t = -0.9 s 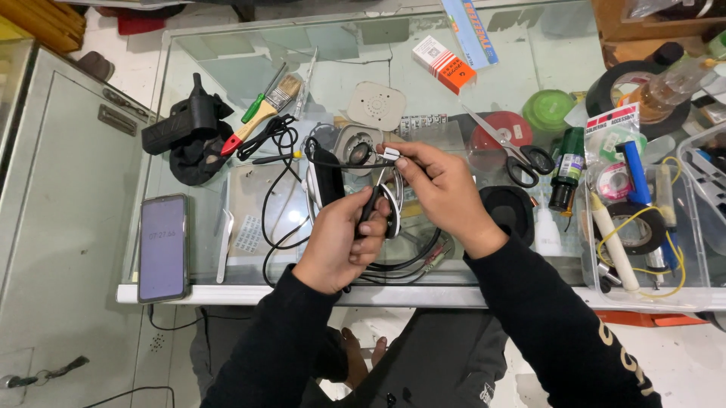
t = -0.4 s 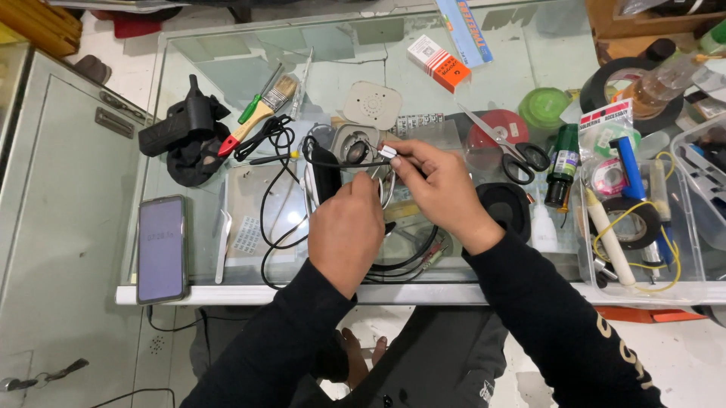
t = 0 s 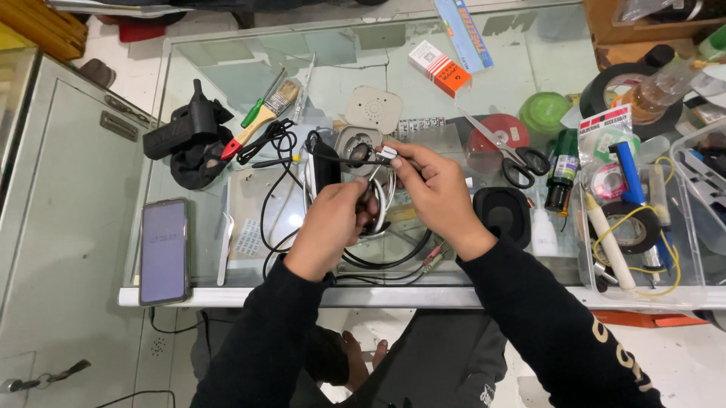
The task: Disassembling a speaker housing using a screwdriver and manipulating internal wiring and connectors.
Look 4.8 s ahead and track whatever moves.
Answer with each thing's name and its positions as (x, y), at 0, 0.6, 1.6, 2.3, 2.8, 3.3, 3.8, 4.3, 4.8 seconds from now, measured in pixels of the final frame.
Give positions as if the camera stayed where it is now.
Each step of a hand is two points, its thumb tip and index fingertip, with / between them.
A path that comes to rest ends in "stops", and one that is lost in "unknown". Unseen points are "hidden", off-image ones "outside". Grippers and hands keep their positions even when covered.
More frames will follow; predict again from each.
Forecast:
black-handled screwdriver: (368, 190) (369, 187) (359, 188) (368, 194) (373, 176) (374, 173) (370, 174) (335, 191) (288, 232)
silver and black wired headset: (375, 196) (376, 195) (377, 196) (378, 195) (375, 188) (374, 183) (372, 182) (369, 184) (364, 201)
left hand: (362, 178)/(373, 208) (361, 180)/(380, 194) (361, 183)/(371, 186) (365, 183)/(389, 173) (375, 184)/(378, 158) (377, 163)/(389, 183) (380, 164)/(374, 180) (340, 194)/(341, 190) (291, 232)/(299, 229)
right hand: (396, 157)/(383, 141) (398, 152)/(385, 137) (386, 164)/(385, 138) (391, 159)/(379, 138) (398, 151)/(387, 138) (405, 147)/(394, 133) (400, 148)/(392, 131) (397, 149)/(389, 126) (383, 165)/(369, 148)

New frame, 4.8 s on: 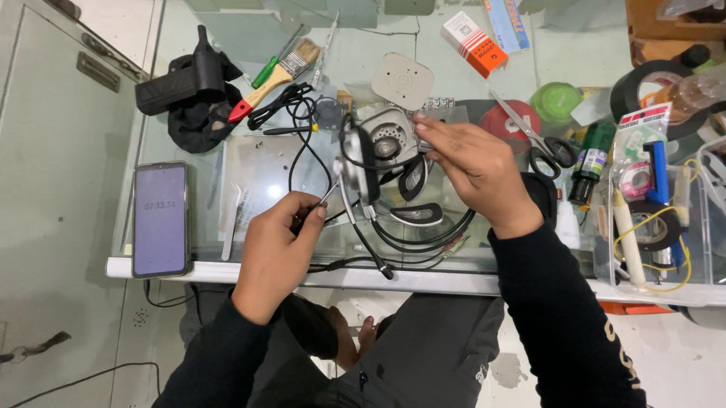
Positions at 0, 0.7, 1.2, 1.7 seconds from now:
black-handled screwdriver: (311, 210) (290, 235) (300, 236) (281, 199)
silver and black wired headset: (402, 184) (403, 172) stops
left hand: (315, 210)/(321, 208) (310, 236)/(307, 231) (312, 242)/(310, 233) (297, 190)/(292, 176)
right hand: (425, 146)/(414, 127) (445, 125)/(435, 104) (452, 123)/(443, 101) (441, 136)/(444, 102)

